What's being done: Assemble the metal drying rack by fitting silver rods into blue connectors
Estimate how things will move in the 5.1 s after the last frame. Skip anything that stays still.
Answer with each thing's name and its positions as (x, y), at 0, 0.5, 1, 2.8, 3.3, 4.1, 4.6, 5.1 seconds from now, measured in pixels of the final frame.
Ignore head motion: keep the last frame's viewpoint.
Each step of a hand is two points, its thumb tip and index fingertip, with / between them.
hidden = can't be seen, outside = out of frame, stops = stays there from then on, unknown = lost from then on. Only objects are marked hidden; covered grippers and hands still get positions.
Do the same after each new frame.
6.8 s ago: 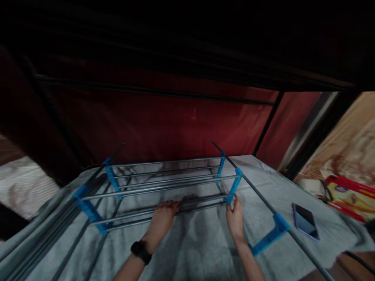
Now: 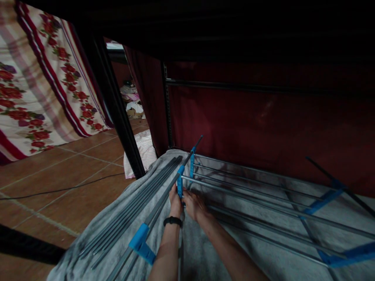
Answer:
metal drying rack with blue connectors: (252, 201) (253, 202) (253, 202) (238, 192) (234, 189) stops
silver metal rod: (243, 230) (244, 229) (245, 230) (231, 219) stops
right hand: (186, 198)/(180, 194) (185, 201)/(181, 190) (198, 205)/(197, 205) (329, 264)/(322, 253) (327, 262)/(320, 253) (324, 261)/(318, 253) (323, 260)/(316, 254) (322, 262)/(317, 255)

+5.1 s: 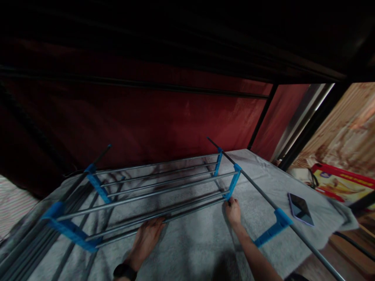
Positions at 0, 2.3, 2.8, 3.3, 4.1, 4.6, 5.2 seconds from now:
left hand: (163, 225)/(166, 219) (173, 221)/(181, 215) stops

